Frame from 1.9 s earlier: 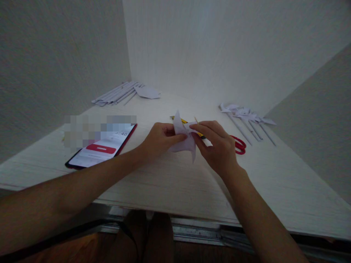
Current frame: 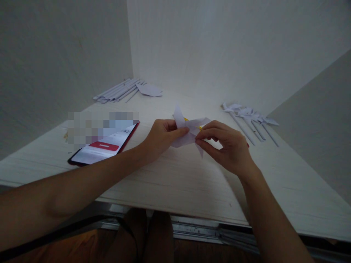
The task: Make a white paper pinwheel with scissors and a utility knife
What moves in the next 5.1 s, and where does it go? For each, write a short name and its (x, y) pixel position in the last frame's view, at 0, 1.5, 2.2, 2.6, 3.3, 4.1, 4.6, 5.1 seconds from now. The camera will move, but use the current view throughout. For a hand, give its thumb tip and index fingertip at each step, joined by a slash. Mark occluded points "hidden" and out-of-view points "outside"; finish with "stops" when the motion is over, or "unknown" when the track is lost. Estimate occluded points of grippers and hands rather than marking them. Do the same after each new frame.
white paper pinwheel: (190, 132) (188, 132) (190, 133) (189, 133) (188, 133) (199, 155) (202, 162) (201, 161)
thin wooden toothpick: hidden hidden hidden hidden hidden (217, 138) (205, 149) (202, 148)
left hand: (190, 130)/(192, 127) (190, 131)/(190, 128) (189, 133)/(190, 134) (187, 133)/(186, 136) (184, 135)/(180, 143) (189, 157)/(198, 155) (187, 164)/(201, 159) (189, 164)/(201, 160)
right hand: (200, 141)/(196, 141) (198, 137)/(197, 131) (197, 138)/(198, 120) (196, 138)/(193, 119) (190, 140)/(187, 132) (230, 133)/(224, 138) (205, 141)/(205, 143) (204, 141)/(203, 143)

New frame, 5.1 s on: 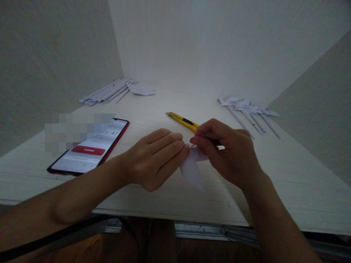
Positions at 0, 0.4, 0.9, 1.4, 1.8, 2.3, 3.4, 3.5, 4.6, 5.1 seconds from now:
white paper pinwheel: (192, 161) (192, 154) (187, 142) (184, 136) (182, 136) (182, 137) (184, 137) (190, 146) (180, 134) (176, 133)
thin wooden toothpick: (192, 146) (192, 142) hidden hidden hidden hidden (198, 132) (196, 132) (193, 132) hidden
left hand: (179, 165)/(192, 159) (185, 147)/(188, 149) (184, 143)/(189, 139) (182, 138)/(184, 136) (182, 137)/(185, 137) (181, 138)/(184, 137) (185, 137)/(188, 136) (184, 140)/(189, 141) (178, 132)/(180, 133) (176, 134)/(178, 133)
right hand: (193, 139)/(193, 141) (187, 132)/(191, 140) (184, 133)/(183, 140) (188, 138)/(183, 137) (182, 137)/(187, 146) (181, 133)/(182, 143) (205, 125)/(200, 128) (206, 127)/(200, 132) (197, 137)/(201, 141) (185, 139)/(182, 139)

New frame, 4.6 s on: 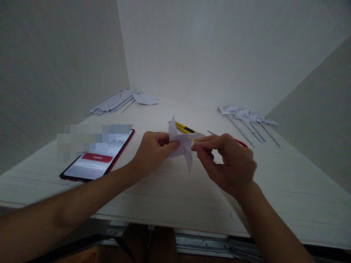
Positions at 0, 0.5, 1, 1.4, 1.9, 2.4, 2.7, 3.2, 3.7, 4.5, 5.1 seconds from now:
left hand: (181, 141)/(182, 142) (178, 142)/(180, 142) (178, 144)/(179, 143) (177, 144)/(174, 149) (176, 144)/(173, 151) (178, 145)/(178, 147) (178, 145)/(179, 146) (176, 145)/(176, 150) (176, 145)/(176, 149) (174, 146)/(173, 150) (176, 148)/(176, 151)
right hand: (198, 147)/(202, 151) (187, 148)/(184, 148) (184, 149)/(181, 151) (180, 149)/(179, 150) (180, 150)/(174, 139) (183, 149)/(175, 140) (185, 149)/(177, 140) (183, 149)/(175, 143) (180, 149)/(175, 142) (179, 149)/(175, 147) (181, 150)/(174, 146)

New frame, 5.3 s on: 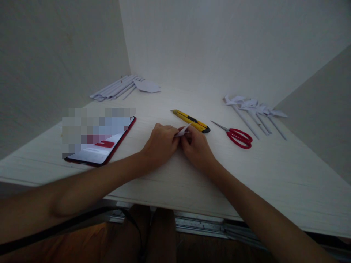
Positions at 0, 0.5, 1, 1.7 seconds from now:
left hand: (177, 135)/(176, 138) (179, 131)/(177, 136) (181, 129)/(181, 130) (183, 130)/(183, 130)
right hand: (182, 138)/(176, 133) (180, 135)/(180, 126) (184, 132)/(187, 130) (189, 131)/(187, 132)

